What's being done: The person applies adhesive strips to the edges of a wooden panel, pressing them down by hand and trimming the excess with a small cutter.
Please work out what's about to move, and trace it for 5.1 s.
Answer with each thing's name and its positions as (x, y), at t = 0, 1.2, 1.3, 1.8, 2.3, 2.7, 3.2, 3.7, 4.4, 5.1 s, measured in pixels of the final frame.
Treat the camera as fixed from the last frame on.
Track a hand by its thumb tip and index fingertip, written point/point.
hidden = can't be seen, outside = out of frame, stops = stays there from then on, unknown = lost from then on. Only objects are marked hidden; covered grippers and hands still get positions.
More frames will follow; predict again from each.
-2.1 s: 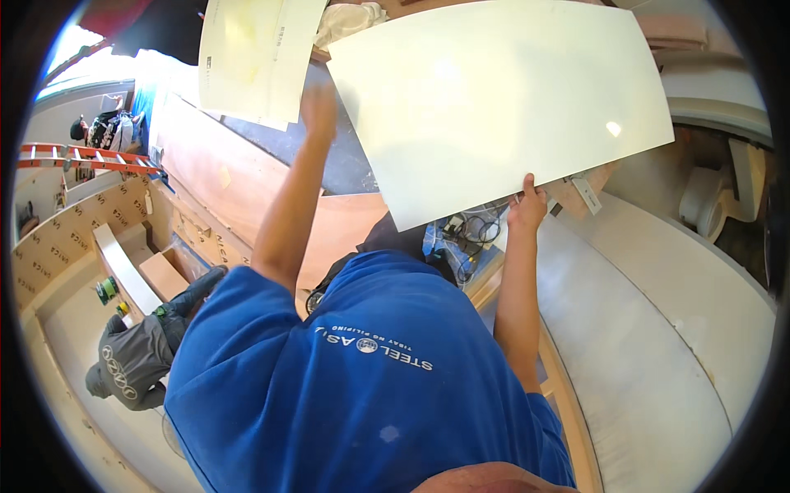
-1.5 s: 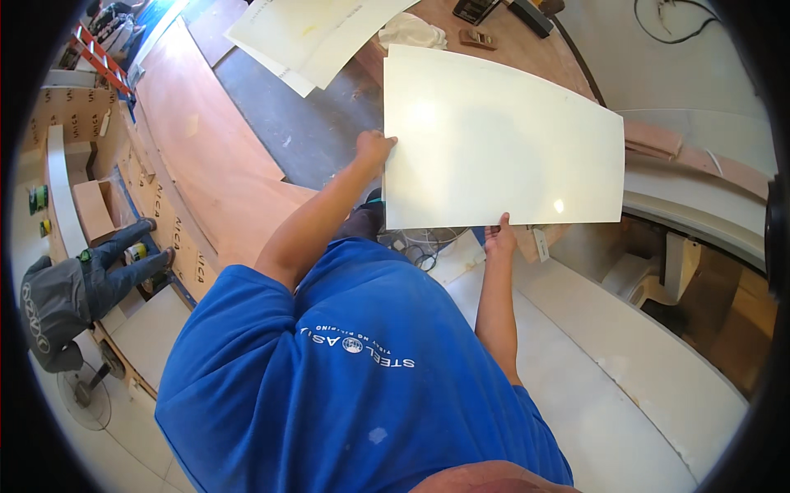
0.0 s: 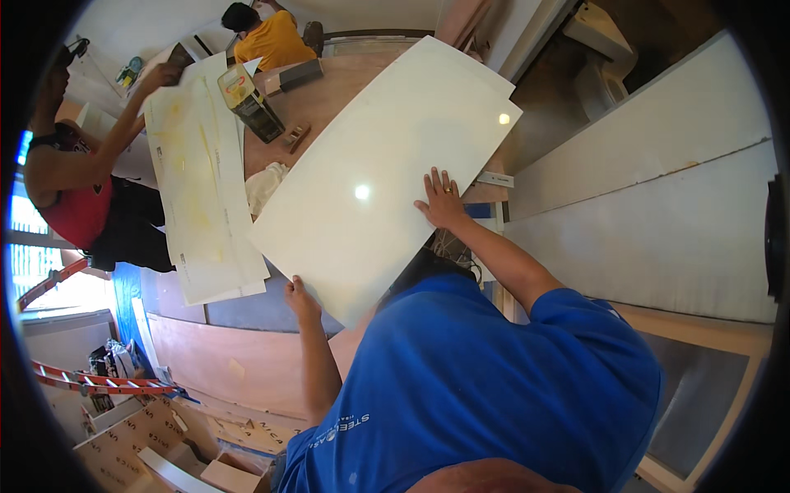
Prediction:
plywood panel with white laminate face: (383, 179) (384, 174) (385, 178) (382, 182) (393, 179) (391, 181) (389, 177) (381, 229) (393, 208) (395, 163)
left hand: (294, 275)/(298, 279) (287, 275)/(292, 280) (288, 275)/(294, 280) (288, 261)/(295, 263) (289, 272)/(296, 274) (281, 271)/(286, 274) (276, 261)/(282, 264) (246, 309)/(252, 282) (311, 295)/(302, 285) (373, 254)/(368, 245)
right hand: (417, 201)/(428, 174) (471, 81)/(483, 79) (475, 86)/(489, 78) (481, 168)/(482, 172) (464, 178)/(466, 180) (459, 171)/(456, 172) (461, 146)/(453, 141) (507, 118)/(502, 104) (525, 29)/(520, 33) (415, 24)/(424, 21)

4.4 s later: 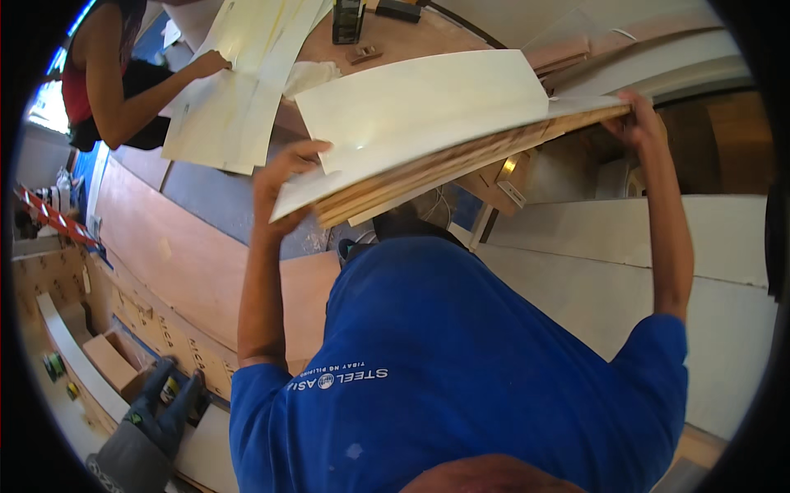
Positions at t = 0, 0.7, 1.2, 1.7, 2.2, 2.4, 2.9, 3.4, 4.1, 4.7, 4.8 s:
plywood panel with white laminate face: (451, 150) (464, 132) (434, 130) (422, 139) (435, 144) (442, 115) (445, 123) (445, 140) (444, 140) (465, 131) (465, 130)
left hand: (327, 182)/(323, 167) (393, 187)/(389, 178) (367, 160)/(364, 157) (353, 163)/(346, 167) (310, 168)/(310, 172) (322, 161)/(321, 167) (333, 160)/(330, 164) (373, 193)/(359, 197) (336, 154)/(323, 138) (355, 137)/(341, 123) (354, 134)/(339, 121)
right hand: (624, 94)/(615, 95) (529, 34)/(537, 38) (473, 37)/(479, 40) (460, 53)/(463, 52) (522, 150)/(531, 151) (484, 177)/(485, 182) (454, 180)/(449, 182) (487, 191)/(485, 192) (471, 210)/(482, 209) (466, 208)/(486, 203) (463, 203)/(483, 199)

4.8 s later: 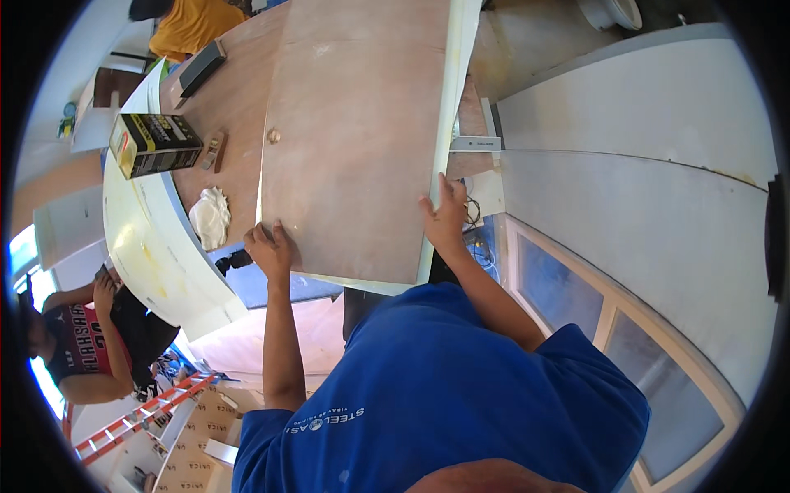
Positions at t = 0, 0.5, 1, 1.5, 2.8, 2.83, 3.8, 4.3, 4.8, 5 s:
plywood panel with white laminate face: (355, 136) (332, 134) (335, 139) (324, 130) (325, 139) stops
glossy white panel: (459, 80) (459, 80) (432, 167) (454, 140) (494, 151) (491, 149) (520, 177) (546, 237) (562, 285) (567, 302)
left hand: (278, 225)/(259, 225) (248, 214)/(234, 217) (250, 193)/(246, 200) (241, 192)/(242, 200) (408, 298)/(432, 293) (407, 297)/(431, 289) (442, 305)/(468, 305) (434, 319)/(457, 301) (377, 287)/(393, 274) (364, 290)/(376, 279)
right hand: (423, 200)/(442, 176) (381, 201)/(402, 181) (417, 209)/(418, 206) (486, 184)/(487, 178) (559, 157)/(552, 140) (554, 158)/(546, 140) (550, 7)/(554, 18) unknown

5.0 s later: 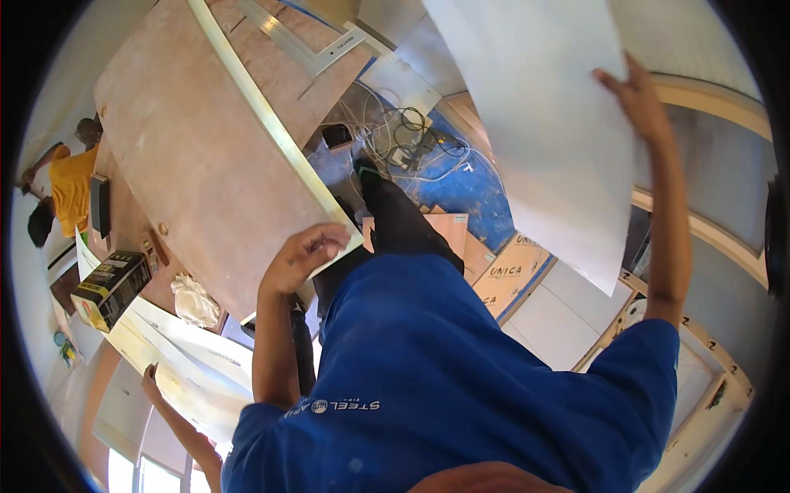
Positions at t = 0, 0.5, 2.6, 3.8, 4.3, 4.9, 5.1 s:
plywood panel with white laminate face: (212, 154) (212, 154) (212, 154) (202, 150) (188, 145) stops
glossy white panel: (549, 117) (468, 100) (418, 66) (441, 80) stops
left hand: (337, 252)/(344, 234) (304, 311)/(307, 304) (326, 339)/(324, 329) (259, 250)/(266, 238) (220, 270)/(208, 274) (152, 273)/(148, 301) (121, 247)/(131, 296)
right hand: (596, 71)/(603, 55) (469, 71)/(475, 57) (444, 67)/(446, 54) (330, 68)/(319, 44) (324, 80)/(315, 54) (307, 118)/(294, 98) (289, 119)/(276, 96)

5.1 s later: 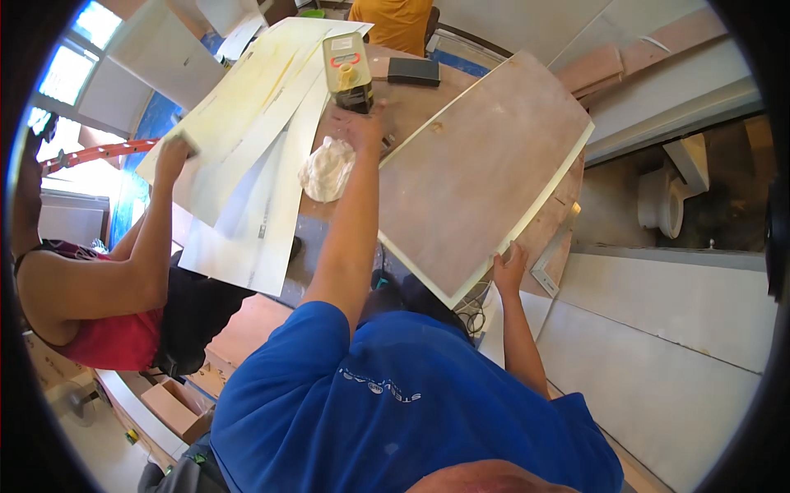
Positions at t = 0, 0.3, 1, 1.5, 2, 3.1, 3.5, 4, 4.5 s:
plywood panel with white laminate face: (484, 173) (484, 173) (484, 173) (484, 173) (484, 173) (484, 173) (480, 169) (475, 172) (486, 196)
black and yellow adhesive can: (348, 73) (329, 69) (334, 75) stops
steel try square: (547, 256) (547, 256) (547, 256) (539, 259) (519, 231) (342, 132) (363, 123) stops
left hand: (383, 100)/(325, 104) (344, 93)/(306, 90) (398, 190)/(393, 164) (390, 191)/(390, 165) (470, 229)/(472, 215) (308, 161)/(303, 169) (343, 255)/(346, 273) (374, 261)/(386, 272) (369, 249)/(364, 264)
right hand: (497, 252)/(512, 239) (489, 258)/(504, 244) (520, 256)/(537, 254) (522, 285)/(536, 272) (505, 250)/(523, 239) (562, 202)/(565, 200) (581, 142)/(588, 149) (581, 129)/(582, 132) (610, 216)/(611, 214)

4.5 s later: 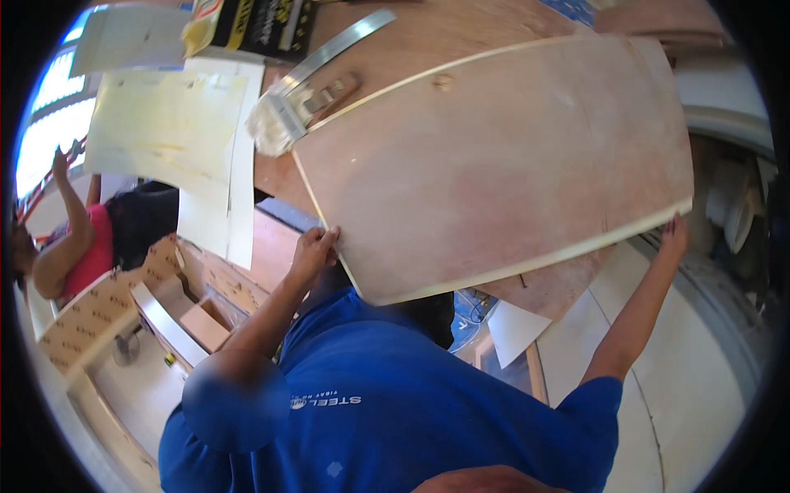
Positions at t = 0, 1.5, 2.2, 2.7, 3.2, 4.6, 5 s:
plywood panel with white laminate face: (506, 160) (498, 191) (494, 185) (499, 190) (501, 193) (477, 164) (447, 172)
small wooden hand plane: (330, 95) (252, 136) (260, 129) stops
left hand: (334, 228)/(333, 243) (257, 132)/(248, 121) (319, 195)/(303, 156) (332, 189)/(331, 149) (335, 172)/(337, 141) (328, 231)/(330, 224) (324, 333)/(328, 335)
right hand: (675, 212)/(677, 210) (519, 308)/(519, 304) (464, 293)/(460, 280) (461, 297)/(459, 284) (448, 295)/(443, 294) (375, 175)/(391, 108) (359, 149)/(368, 107)

